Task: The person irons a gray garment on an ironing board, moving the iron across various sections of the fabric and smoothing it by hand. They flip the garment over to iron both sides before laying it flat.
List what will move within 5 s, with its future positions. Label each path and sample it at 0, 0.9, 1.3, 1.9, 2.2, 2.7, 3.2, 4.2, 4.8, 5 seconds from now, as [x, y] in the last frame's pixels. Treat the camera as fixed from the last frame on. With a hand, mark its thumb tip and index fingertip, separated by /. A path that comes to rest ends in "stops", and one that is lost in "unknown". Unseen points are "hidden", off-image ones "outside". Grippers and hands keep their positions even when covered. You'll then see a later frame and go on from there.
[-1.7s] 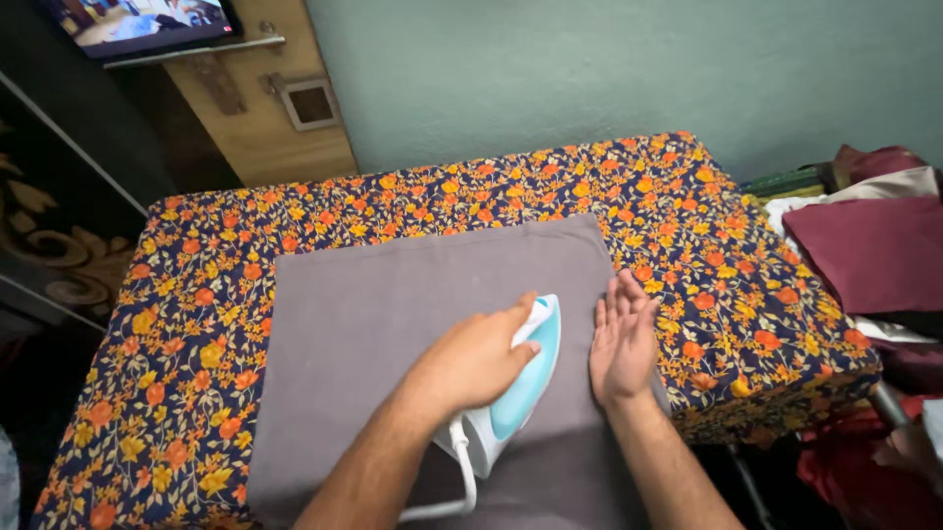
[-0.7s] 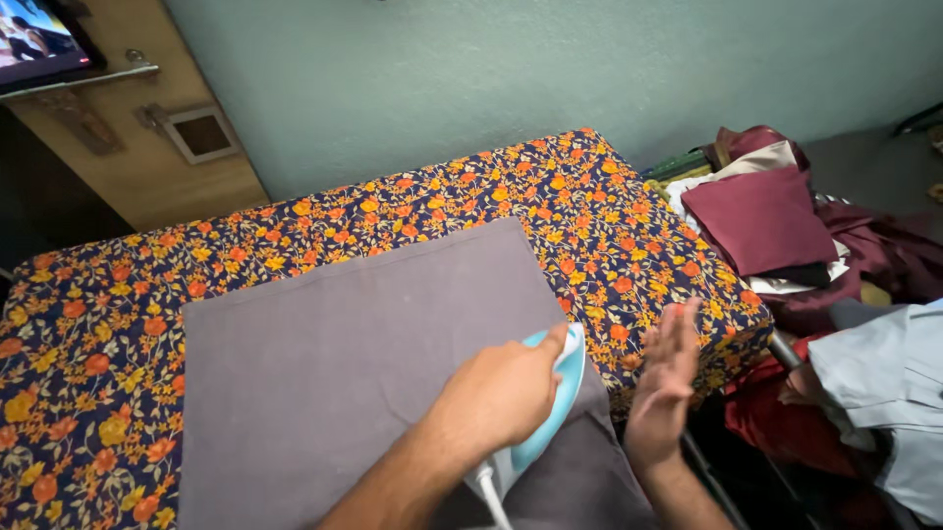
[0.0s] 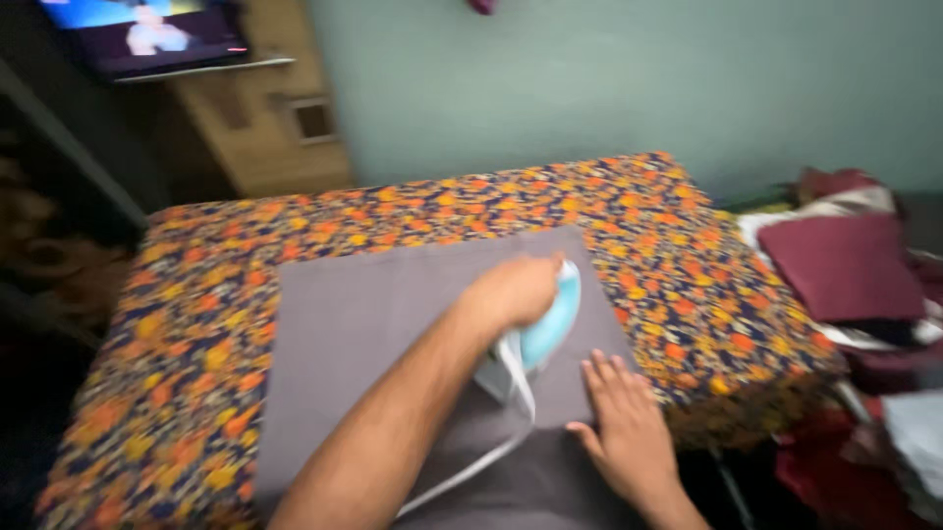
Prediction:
white and blue steam iron: [535, 328] [470, 323] [416, 414] [409, 345] [386, 416] [402, 406] [379, 316] [321, 295] [364, 327] [355, 298]
left hand: [546, 282]/[557, 262] [474, 267]/[482, 250] [413, 374]/[419, 324] [401, 289]/[405, 275] [377, 376]/[372, 325] [396, 360]/[391, 312] [359, 267]/[364, 235] [290, 250]/[296, 229] [346, 284]/[358, 246] [336, 251]/[345, 221]
right hand: [567, 422]/[589, 359] [561, 415]/[580, 355] [583, 400]/[586, 362] [650, 415]/[651, 384] [652, 423]/[650, 392] [681, 438]/[669, 406] [452, 325]/[467, 272] [454, 342]/[471, 286] [460, 335]/[477, 280] [467, 338]/[483, 284]

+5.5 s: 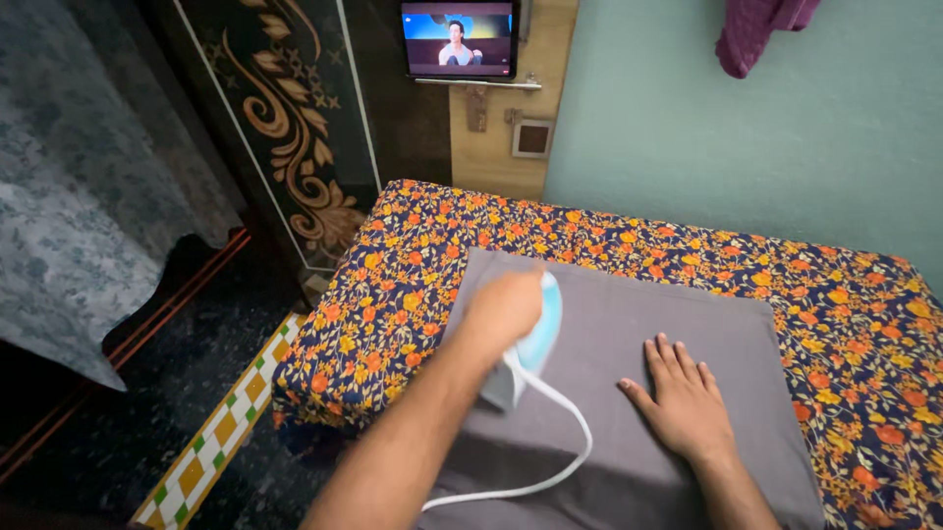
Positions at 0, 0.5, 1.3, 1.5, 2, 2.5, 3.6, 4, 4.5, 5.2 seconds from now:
white and blue steam iron: [528, 339] [484, 380] [471, 326] [459, 370] [471, 272] [356, 388] [333, 273] [338, 278] [335, 286] [335, 286]
left hand: [529, 289]/[538, 273] [484, 341]/[490, 302] [468, 281]/[479, 252] [451, 328]/[458, 290] [464, 232]/[468, 216] [354, 363]/[360, 299] [327, 316]/[296, 306] [339, 329]/[314, 318] outside/[421, 476] [441, 503]/[433, 475]

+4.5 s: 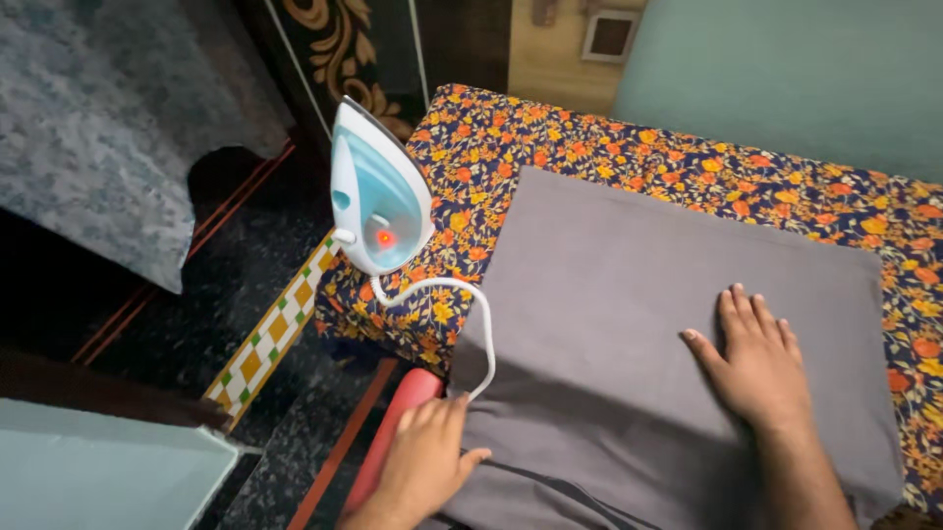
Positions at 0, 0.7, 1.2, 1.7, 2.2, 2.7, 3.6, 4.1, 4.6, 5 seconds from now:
gray garment: [670, 361] [670, 361] [670, 361] [670, 361] [670, 361] [673, 339] [814, 472] [887, 317] [852, 189] [904, 296]
left hand: [481, 450]/[461, 396] [478, 422]/[472, 396] [290, 437]/[295, 424] [297, 424]/[296, 409] [474, 318]/[480, 299] [552, 204]/[549, 179] [493, 183]/[529, 162] [598, 238]/[646, 212] [587, 330]/[625, 315] [591, 306]/[630, 286]
right hand: [688, 335]/[730, 290] [688, 344]/[733, 301] [686, 343]/[732, 300] [691, 349]/[737, 308] [740, 311]/[752, 281] [820, 284]/[844, 256] outside outside outside outside

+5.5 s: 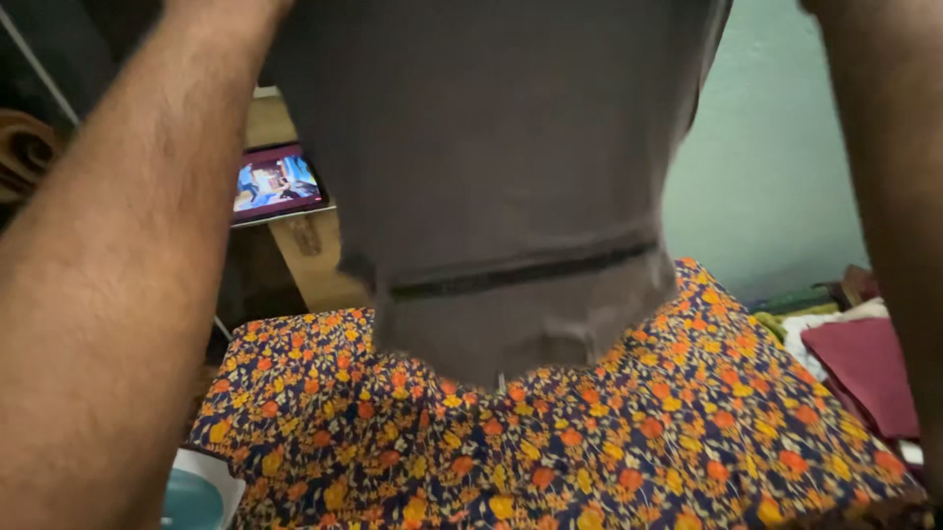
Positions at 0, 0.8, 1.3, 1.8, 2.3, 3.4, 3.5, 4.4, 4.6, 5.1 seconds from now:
gray garment: [508, 177] [533, 334] [530, 387] [542, 424] [522, 404] [506, 380] [500, 371] [491, 365] [493, 367] [494, 374]
left hand: [337, 231]/[368, 204] [333, 432]/[357, 399] outside/[361, 524] [393, 297]/[380, 304] [391, 298]/[378, 299] [376, 356]/[349, 358] [373, 373]/[345, 370] [338, 439]/[314, 418] [334, 445]/[313, 423] [327, 465]/[309, 448]
right hand: [686, 148]/[664, 119] [815, 388]/[775, 369] [789, 519]/[739, 449] [636, 287]/[647, 288] [612, 265]/[632, 264] [619, 344]/[640, 351] [632, 364]/[641, 364] [680, 397]/[674, 402] [686, 412]/[688, 426] [689, 439]/[706, 438]

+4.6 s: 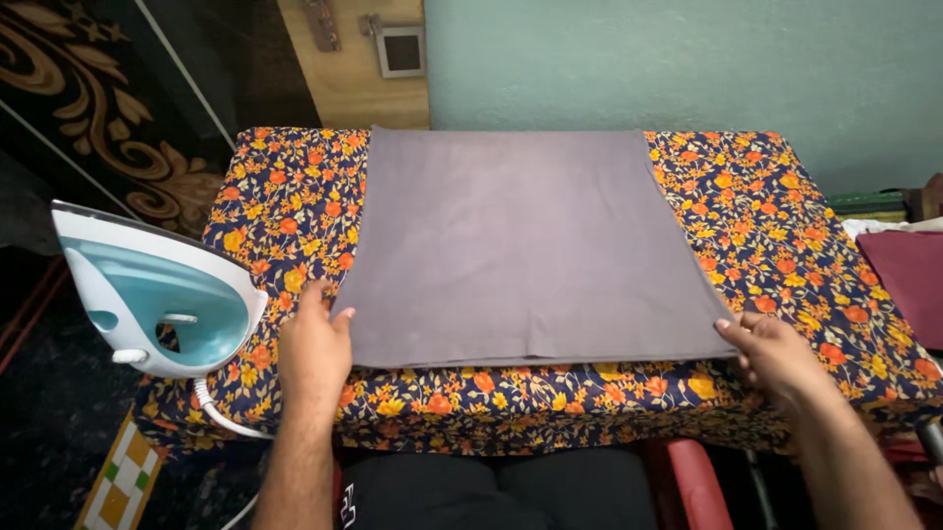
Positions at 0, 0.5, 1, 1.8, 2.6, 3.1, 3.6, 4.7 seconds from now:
gray garment: [523, 250] [521, 257] [521, 259] [509, 268] [515, 260] stops
left hand: [351, 311]/[328, 285] [344, 329]/[324, 310] [332, 342]/[319, 334] [335, 353]/[330, 331] [406, 211]/[374, 187] [479, 165]/[458, 136] [389, 160]/[362, 137] [408, 169]/[382, 142]
right hand: [720, 322]/[716, 335] [713, 347]/[728, 347] [718, 356]/[739, 355] [722, 365]/[754, 355] [618, 219]/[639, 192] [542, 172]/[558, 139] [592, 169]/[618, 142] [589, 169]/[614, 140]

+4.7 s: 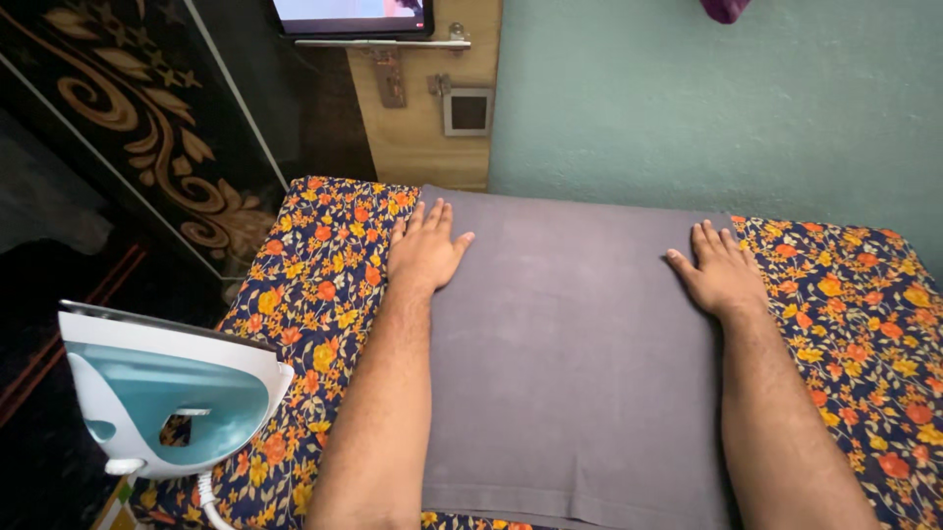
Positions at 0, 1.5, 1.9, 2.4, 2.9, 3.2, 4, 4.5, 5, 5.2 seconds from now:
left hand: [470, 235]/[445, 203] [489, 300]/[454, 258] [461, 325]/[426, 277] [444, 354]/[409, 302] [457, 392]/[404, 339] [488, 420]/[450, 356] [450, 438]/[408, 374] [414, 504]/[363, 425] outside/[355, 469] outside/[424, 479]
right hand: [669, 252]/[700, 221] [666, 316]/[697, 277] [708, 349]/[747, 312] [740, 385]/[788, 345] [743, 407]/[805, 355] [685, 421]/[714, 363] [723, 465]/[757, 407] outside/[839, 480] outside/[829, 525] outside/[668, 526]

